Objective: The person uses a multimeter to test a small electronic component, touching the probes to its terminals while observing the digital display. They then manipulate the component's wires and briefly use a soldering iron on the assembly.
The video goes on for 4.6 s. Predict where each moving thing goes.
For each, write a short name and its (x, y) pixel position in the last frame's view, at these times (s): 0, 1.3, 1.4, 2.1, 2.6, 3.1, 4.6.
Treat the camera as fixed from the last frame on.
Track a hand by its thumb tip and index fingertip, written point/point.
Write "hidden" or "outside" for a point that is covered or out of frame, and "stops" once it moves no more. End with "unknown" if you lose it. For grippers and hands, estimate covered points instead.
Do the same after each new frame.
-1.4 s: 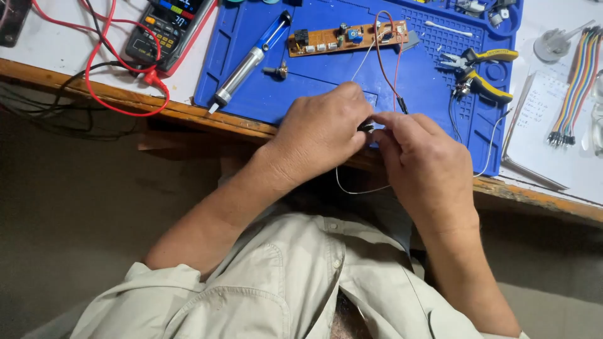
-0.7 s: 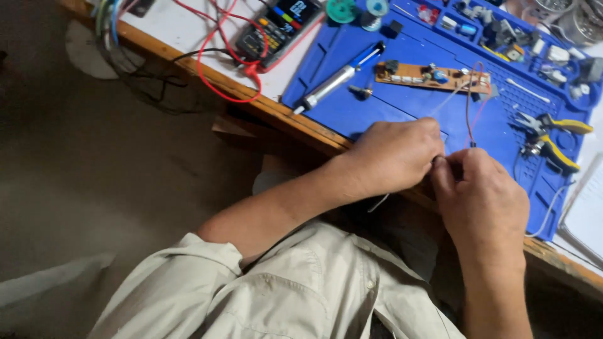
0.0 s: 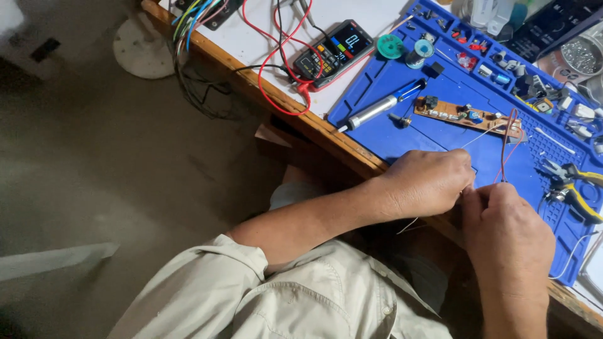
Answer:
red and grey multimeter probe with red lead: (307, 11) hidden hidden (344, 153) (406, 173) (497, 239) (540, 254)
black and grey multimeter probe with black lead: (296, 9) hidden hidden (317, 171) (367, 209) (404, 242) (383, 193)
right hand: (468, 191)/(481, 207) (559, 265)/(557, 255) (549, 263)/(549, 250) (310, 178)/(301, 170) (376, 209)/(374, 177) (461, 295)/(469, 252) (541, 258)/(532, 227)

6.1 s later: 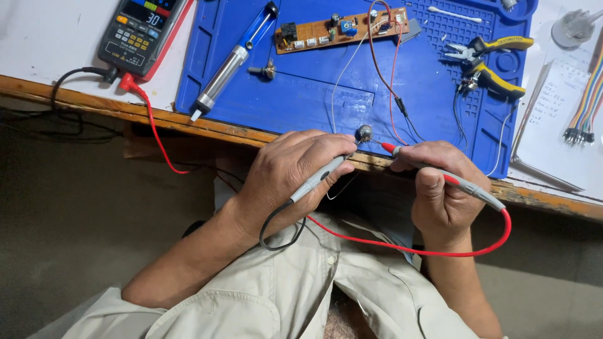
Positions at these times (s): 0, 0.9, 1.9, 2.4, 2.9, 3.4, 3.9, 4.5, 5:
red and grey multimeter probe with red lead: (445, 176) (448, 178) (443, 183) (440, 186) (438, 187) (434, 189) (435, 192) (430, 194) (434, 199)
black and grey multimeter probe with black lead: (318, 178) (330, 180) (341, 178) (351, 179) (368, 194) (368, 197) (370, 197) (366, 193) (365, 189)
left hand: (351, 166)/(352, 150) (358, 165)/(357, 150) (366, 164)/(358, 153) (368, 162)/(363, 153) (371, 166)/(375, 156) (370, 168)/(376, 161) (374, 167)/(376, 160) (377, 173)/(375, 157) (365, 171)/(370, 154)
right hand: (429, 174)/(405, 154) (433, 173)/(410, 153) (427, 174)/(406, 159) (421, 171)/(403, 161) (419, 171)/(402, 161) (415, 177)/(398, 163) (418, 181)/(399, 165) (411, 179)/(397, 167) (412, 182)/(397, 166)

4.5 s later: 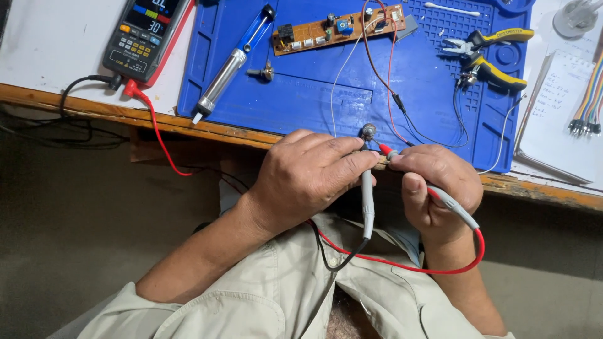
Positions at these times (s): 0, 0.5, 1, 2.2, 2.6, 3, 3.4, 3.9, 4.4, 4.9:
red and grey multimeter probe with red lead: (432, 191) (436, 196) (434, 187) (432, 187) (428, 189) (426, 191) (430, 190) (427, 189) (432, 189) (413, 198)
black and grey multimeter probe with black lead: (367, 191) (366, 188) (375, 174) (400, 177) (400, 176) (397, 176) (401, 175) (398, 176) (408, 194) (377, 193)
left hand: (376, 172)/(374, 155) (365, 169)/(370, 152) (365, 161)/(367, 145) (363, 146)/(372, 141) (341, 172)/(330, 141) (94, 58)/(87, 48) (100, 61)/(95, 52) (137, 67)/(129, 57) (382, 189)/(387, 163) (372, 181)/(372, 165)
right hand: (412, 176)/(398, 164) (413, 179)/(398, 164) (412, 169)/(404, 156) (380, 166)/(388, 152) (383, 164)/(385, 148) (405, 173)/(385, 149) (395, 160)/(383, 151) (410, 174)/(387, 148) (390, 158)/(395, 156) (375, 172)/(377, 155)

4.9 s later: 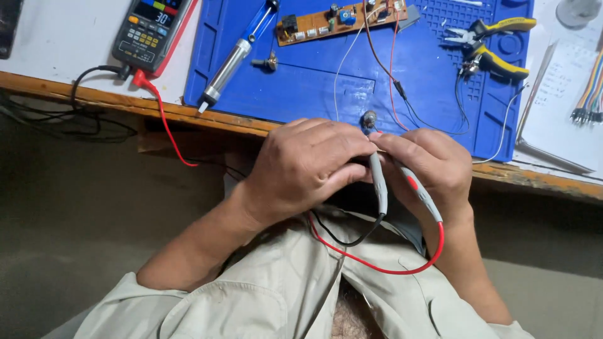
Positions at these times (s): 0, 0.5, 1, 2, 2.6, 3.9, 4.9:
red and grey multimeter probe with red lead: (412, 182) (418, 180) (425, 175) (425, 173) (423, 175) (445, 172) (438, 159)
black and grey multimeter probe with black lead: (377, 177) (387, 166) (397, 163) (397, 162) (396, 163) (361, 174) (349, 142)
left hand: (371, 165)/(372, 149) (360, 123)/(370, 127) (357, 116)/(364, 123) (360, 114)/(365, 123) (358, 114)/(363, 120) (373, 162)/(372, 139) (371, 140)/(371, 122)
right hand: (375, 156)/(377, 141) (376, 151)/(378, 141) (375, 148)/(382, 137) (377, 147)/(384, 137) (376, 147)/(383, 137) (410, 146)/(412, 138) (405, 132)/(404, 130)

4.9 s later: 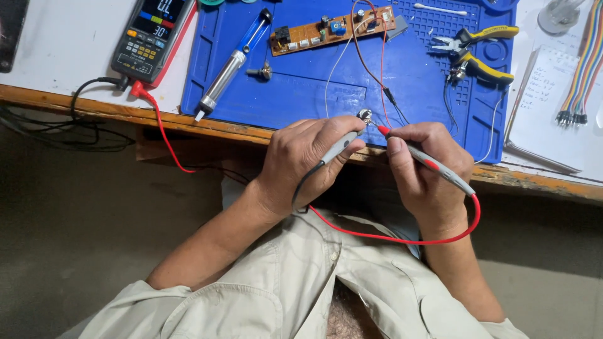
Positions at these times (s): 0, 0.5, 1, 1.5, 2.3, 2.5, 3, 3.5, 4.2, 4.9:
red and grey multimeter probe with red lead: (428, 162) (426, 163) (428, 162) (426, 166) (437, 155) (438, 155) (436, 156) (437, 157) (434, 158) (418, 166)
black and grey multimeter probe with black lead: (340, 147) (328, 140) (333, 143) (342, 139) (354, 136) (357, 136) (358, 151) (359, 162) (365, 170) (381, 165)
right hand: (396, 137)/(394, 134) (394, 137)/(393, 135) (394, 137)/(393, 135) (392, 142)/(390, 137) (398, 131)/(402, 130) (399, 130)/(404, 129) (398, 131)/(405, 130) (397, 131)/(405, 130) (394, 134)/(402, 132) (370, 150)/(373, 127)

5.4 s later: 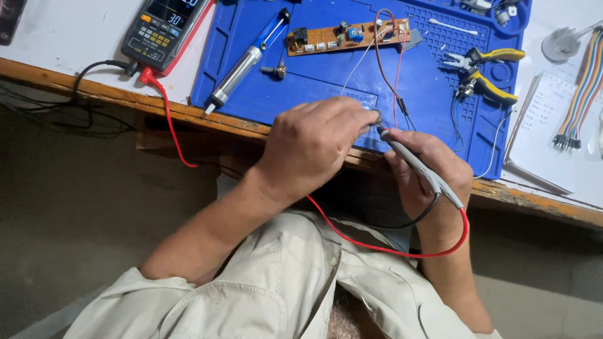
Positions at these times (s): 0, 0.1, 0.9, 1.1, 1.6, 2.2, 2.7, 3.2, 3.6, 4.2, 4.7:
black and grey multimeter probe with black lead: (410, 159) (412, 160) (418, 153) stops
right hand: (386, 149)/(390, 135) (388, 147)/(390, 133) (396, 146)/(401, 130) stops

